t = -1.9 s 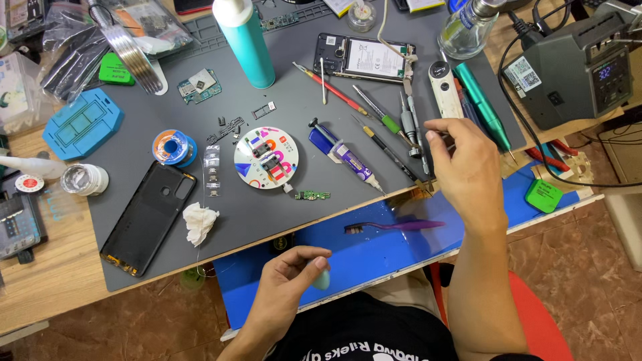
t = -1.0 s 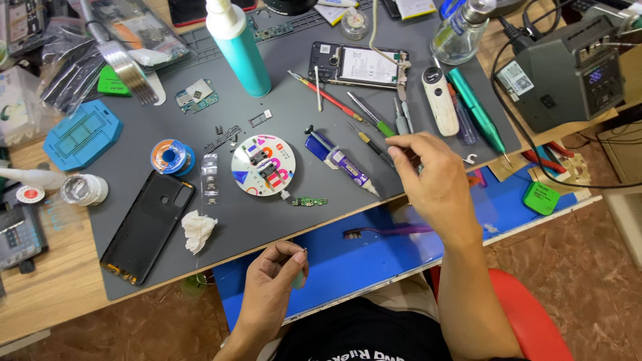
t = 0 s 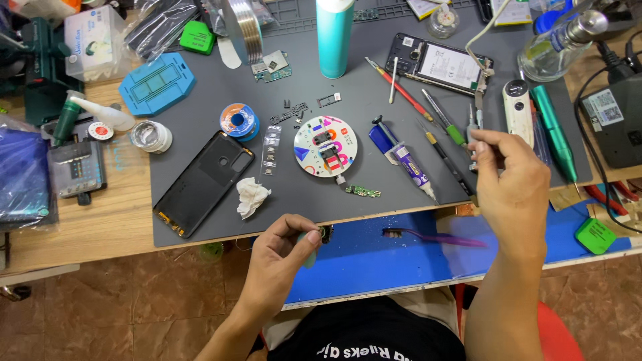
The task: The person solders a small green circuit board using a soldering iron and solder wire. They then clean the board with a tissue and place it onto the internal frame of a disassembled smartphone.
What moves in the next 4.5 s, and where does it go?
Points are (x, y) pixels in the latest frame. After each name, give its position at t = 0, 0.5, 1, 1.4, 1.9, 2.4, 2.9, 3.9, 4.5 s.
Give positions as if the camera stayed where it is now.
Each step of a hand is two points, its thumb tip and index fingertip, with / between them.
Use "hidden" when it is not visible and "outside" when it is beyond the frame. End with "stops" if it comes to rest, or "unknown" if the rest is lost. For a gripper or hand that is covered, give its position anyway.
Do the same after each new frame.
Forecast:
teal desoldering wick spool: (309, 256) (324, 263) (281, 237) (281, 232) (326, 247) (345, 253) (334, 238) (343, 246) (346, 248)
black and gold craft knife: (447, 160) (447, 160) (447, 160) (447, 160) (447, 160) (445, 159) (408, 234) (385, 244) (388, 243)
wooden paint brush: (464, 210) (464, 210) (469, 209) (446, 221) (444, 227) stops
purple toothbrush: (433, 238) (433, 238) (433, 238) (416, 239) (414, 271) stops
clear plastic bag: (469, 239) (469, 239) (474, 239) (515, 230) (508, 232) stops
left hand: (316, 233)/(317, 237) (332, 244)/(333, 247) (280, 213)/(280, 212) (281, 206)/(281, 208) (336, 229)/(338, 227) (359, 229)/(357, 241) (353, 227)/(352, 234) (365, 237)/(365, 241) (370, 240)/(367, 244)
right hand: (486, 147)/(472, 133) (537, 173)/(527, 158) (498, 228)/(492, 209) (454, 244)/(452, 218) (484, 216)/(476, 199) (458, 181)/(455, 165) (411, 246)/(398, 226) (381, 256)/(377, 228) (383, 252)/(375, 234)

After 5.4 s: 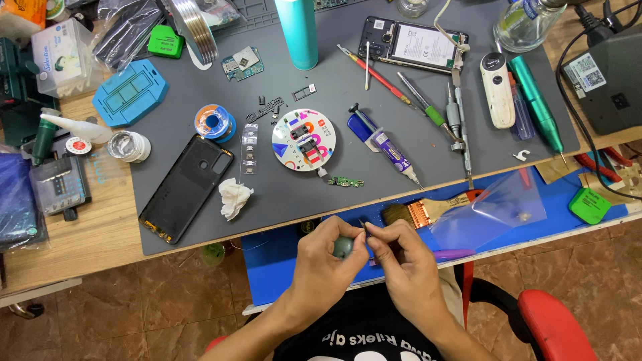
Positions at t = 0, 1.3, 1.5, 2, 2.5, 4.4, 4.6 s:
teal desoldering wick spool: (342, 247) (337, 251) (339, 255) (292, 243) (279, 237) (341, 214) (342, 215)
black and gold craft knife: (366, 229) (420, 217) stops
left hand: (362, 237)/(356, 242) (350, 243)/(356, 249) (360, 255)/(349, 254) (311, 232)/(313, 234) (301, 226)/(299, 226) (331, 219)/(336, 204) (335, 219)/(339, 205)
right hand: (373, 240)/(365, 231) (368, 232)/(368, 239) (366, 233)/(368, 240) (377, 205)/(366, 202) (531, 149)/(525, 145) unknown

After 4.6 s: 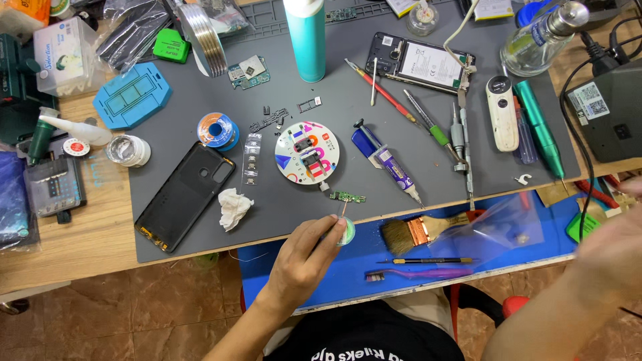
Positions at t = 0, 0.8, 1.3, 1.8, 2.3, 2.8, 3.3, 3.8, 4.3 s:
right hand: outside/(615, 192) (384, 234)/(385, 221) (377, 237)/(378, 221) stops

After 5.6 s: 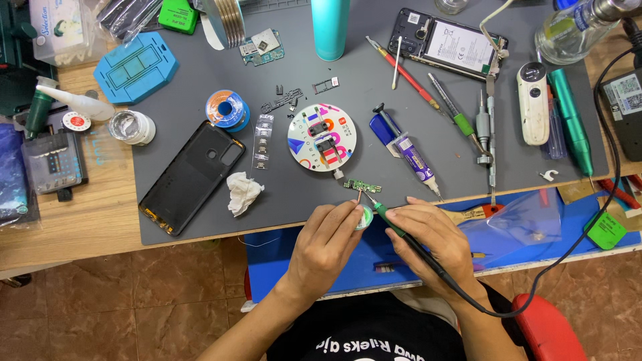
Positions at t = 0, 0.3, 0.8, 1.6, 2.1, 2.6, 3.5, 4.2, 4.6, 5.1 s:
green and black soldering iron: (409, 239) (409, 239) (409, 239) (411, 238) (409, 239) (411, 238) (413, 237) outside outside outside
right hand: (389, 232)/(388, 217) (389, 232)/(388, 218) (389, 232)/(388, 216) (391, 232)/(391, 215) (389, 233)/(389, 217) (391, 231)/(391, 215) (394, 231)/(394, 214) outside outside outside

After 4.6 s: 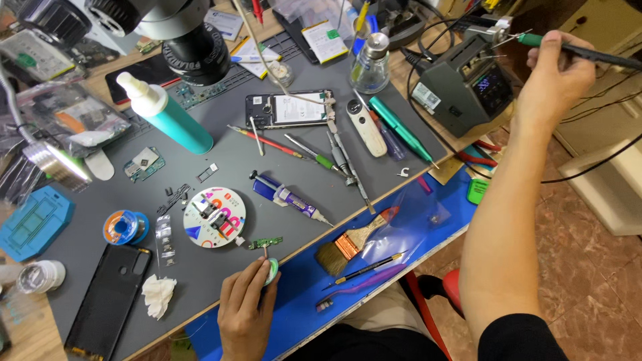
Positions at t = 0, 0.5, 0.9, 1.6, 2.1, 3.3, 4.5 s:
teal desoldering wick spool: (270, 271) (274, 270) (275, 270) (274, 268) (258, 272) (247, 244) (260, 247)
black and gold craft knife: (367, 269) (367, 269) (367, 269) (367, 269) (367, 269) (367, 269) (339, 281)
green and black soldering iron: (564, 46) (522, 38) hidden hidden hidden hidden hidden
small green circuit board: (265, 243) (265, 243) (265, 243) (265, 243) (265, 252) (256, 263) (254, 276)
left hand: (277, 275)/(269, 262) (277, 275)/(268, 261) (277, 275)/(267, 263) (276, 274)/(266, 263) (262, 277)/(256, 267) (241, 276)/(240, 265) (253, 285)/(235, 271)
right hand: (555, 35)/(551, 38) (526, 84)/(524, 84) (365, 161)/(357, 155) (334, 187)/(327, 176) (321, 200)/(314, 192) (254, 255)/(255, 234) (342, 288)/(341, 282)

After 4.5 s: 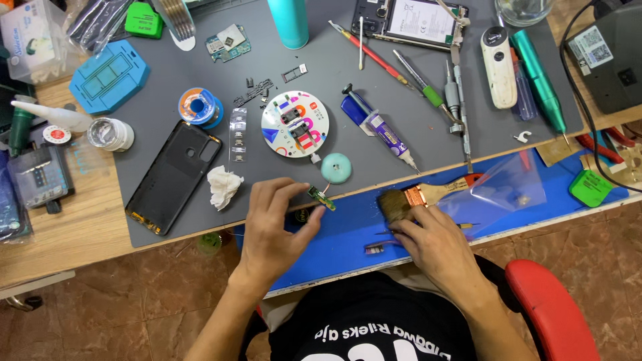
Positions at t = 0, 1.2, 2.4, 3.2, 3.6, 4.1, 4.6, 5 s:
black and gold craft knife: (399, 231) (346, 216) (331, 219) (325, 211) (325, 212) (321, 204) (323, 210) (317, 201)
small green circuit board: (321, 198) (309, 186) (308, 192) stops
left hand: (320, 206)/(308, 186) (303, 191)/(304, 180) stops
right hand: (395, 237)/(397, 232) (340, 220)/(333, 196) (325, 219)/(315, 196) (321, 214)/(311, 193) (321, 217)/(311, 195) (319, 212)/(310, 190) (319, 215)/(310, 193) (317, 210)/(308, 188)

